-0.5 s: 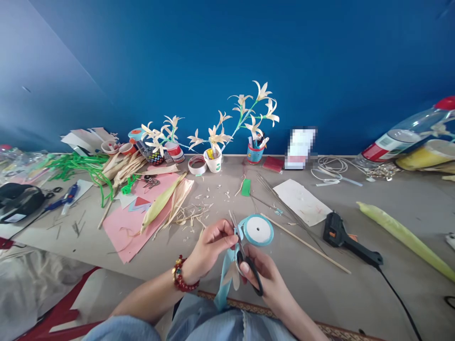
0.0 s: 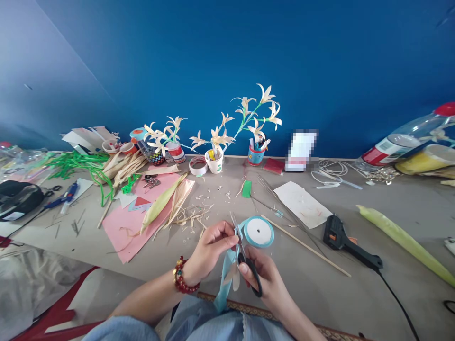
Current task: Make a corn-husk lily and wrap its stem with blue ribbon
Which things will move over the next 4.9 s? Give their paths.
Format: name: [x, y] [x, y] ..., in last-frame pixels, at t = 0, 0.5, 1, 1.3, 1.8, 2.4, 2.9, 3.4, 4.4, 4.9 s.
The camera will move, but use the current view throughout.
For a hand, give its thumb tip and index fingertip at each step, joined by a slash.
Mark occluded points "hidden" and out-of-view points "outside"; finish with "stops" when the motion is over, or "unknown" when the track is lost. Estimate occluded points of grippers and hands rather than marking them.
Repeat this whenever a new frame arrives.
black-handled scissors: [242, 254] [241, 258] [241, 260] [240, 259] [242, 259] [241, 259] [243, 262] [242, 262] [231, 202] [224, 210]
single corn-husk lily: [232, 274] [230, 275] [228, 277] [227, 276] [228, 274] [226, 273] [226, 271] [226, 272] [211, 245] [213, 247]
left hand: [239, 236]/[233, 243] [238, 239]/[232, 246] [239, 242]/[232, 249] [239, 241]/[233, 247] [239, 240]/[235, 247] [238, 241]/[234, 248] [238, 238]/[234, 245] [236, 241]/[233, 248] [215, 215]/[212, 219] [229, 223]/[227, 225]
right hand: [240, 263]/[247, 271] [239, 267]/[248, 272] [241, 270]/[244, 272] [241, 269]/[241, 271] [239, 267]/[246, 272] [238, 266]/[251, 274] [240, 269]/[250, 273] [241, 270]/[244, 273] [231, 209]/[240, 206] [230, 203]/[228, 205]

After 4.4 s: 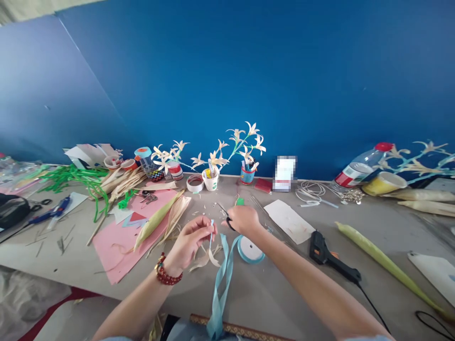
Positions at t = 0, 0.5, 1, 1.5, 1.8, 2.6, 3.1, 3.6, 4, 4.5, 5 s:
single corn-husk lily: [208, 255] [209, 258] [221, 234] [231, 213] [231, 215] [229, 219] [228, 220] [226, 220] [226, 218] [223, 221] [222, 216]
left hand: [212, 227]/[209, 230] [225, 234]/[222, 237] [235, 234]/[243, 241] [241, 245]/[241, 241] [244, 232]/[243, 238] [242, 239]/[243, 242] [241, 240]/[240, 244] [243, 242]/[243, 243] [241, 240]/[242, 241] [241, 241]/[242, 242] [241, 239]/[239, 241]
right hand: [226, 224]/[234, 222] [225, 216]/[223, 219] [238, 237]/[244, 241] [252, 234]/[251, 238] [249, 239]/[249, 246] [244, 242]/[246, 248] [246, 243]/[247, 250] [246, 243]/[247, 249] [247, 242]/[248, 249] [246, 242]/[248, 249] [255, 239]/[250, 245]

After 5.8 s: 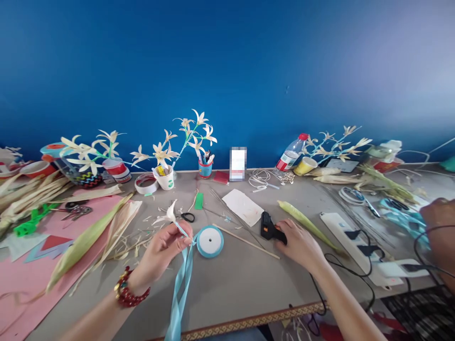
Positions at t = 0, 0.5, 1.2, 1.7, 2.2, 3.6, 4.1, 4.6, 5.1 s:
black hot glue gun: [272, 230] [292, 219] [220, 269] [214, 273] [207, 279] [205, 280] [207, 281] [210, 279] [249, 228]
right hand: [283, 240]/[277, 228] [290, 222]/[284, 224] [223, 274]/[221, 267] [223, 271]/[221, 274] [223, 274]/[218, 267] [222, 265]/[218, 264] [223, 264]/[218, 262] [224, 265]/[221, 263] [263, 237]/[257, 229]

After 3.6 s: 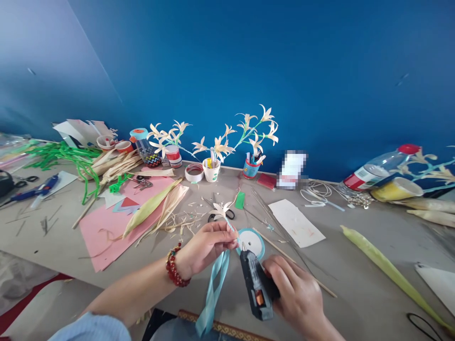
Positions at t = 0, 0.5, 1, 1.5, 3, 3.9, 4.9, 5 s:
single corn-husk lily: [223, 211] [222, 211] [222, 211] [218, 206] [217, 218] [218, 236] [220, 230] [224, 226]
black hot glue gun: [257, 284] [260, 286] [262, 285] [302, 246] [329, 258] stops
left hand: [238, 234]/[235, 239] [238, 234]/[236, 239] [238, 234]/[236, 238] [235, 228]/[232, 232] [241, 240]/[236, 241] [242, 249]/[247, 251] [245, 250]/[247, 251] [246, 250]/[247, 251]
right hand: [269, 274]/[263, 272] [271, 274]/[264, 270] [271, 275]/[267, 272] [318, 262]/[311, 250] [244, 247]/[244, 247] [247, 251]/[250, 250] stops

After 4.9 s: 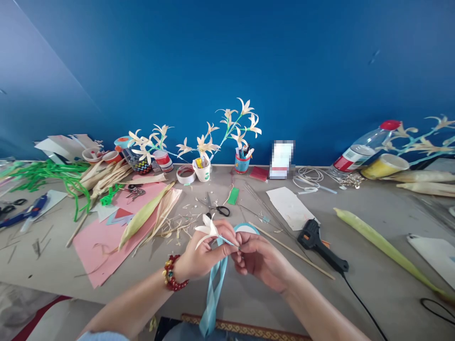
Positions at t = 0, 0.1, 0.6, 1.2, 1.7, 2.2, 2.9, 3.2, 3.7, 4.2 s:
single corn-husk lily: [211, 230] [215, 226] [220, 213] [218, 213] [220, 212] [219, 213] [221, 215] [214, 215] [217, 216] [216, 212]
left hand: [236, 248]/[239, 248] [238, 247]/[239, 247] [234, 236]/[233, 241] [233, 239]/[231, 239] [233, 240]/[234, 243] [234, 242]/[234, 246] [234, 241]/[231, 242] [232, 238]/[233, 243] [233, 242]/[236, 246] [232, 235]/[234, 238]
right hand: [241, 250]/[242, 249] [241, 250]/[243, 249] [238, 242]/[240, 244] [237, 243]/[238, 246] [237, 246]/[236, 250] [237, 247]/[239, 254] [237, 244]/[238, 252] [240, 241]/[238, 251] [237, 249]/[238, 250] [239, 239]/[238, 245]

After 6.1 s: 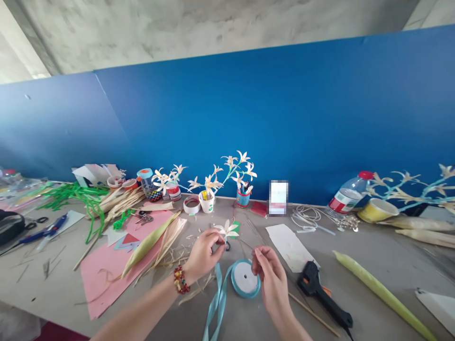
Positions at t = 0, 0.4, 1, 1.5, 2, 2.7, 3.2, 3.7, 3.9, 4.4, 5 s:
single corn-husk lily: [227, 231] [225, 226] [224, 227] [224, 227] [224, 227] [217, 221] stops
spool of blue ribbon: [246, 278] [246, 278] [246, 278] [246, 278] [246, 278] [246, 278] [246, 278] [243, 276] [243, 273] [171, 331] [171, 295]
left hand: [225, 243]/[224, 246] [218, 219]/[220, 221] [219, 219]/[220, 221] [220, 217]/[224, 218] [217, 221]/[217, 221] [209, 216]/[210, 218] [218, 288]/[210, 284] [211, 292]/[211, 295] [209, 272]/[209, 274] [153, 277]/[159, 286] [148, 280]/[165, 276]
right hand: [257, 249]/[256, 255] [251, 249]/[249, 257] [247, 250]/[245, 260] [245, 251]/[244, 261] [244, 252]/[244, 262] [243, 253]/[244, 262] [242, 254]/[242, 260] [243, 287]/[234, 257] [242, 283]/[234, 254] outside/[163, 314] [199, 338]/[191, 296]

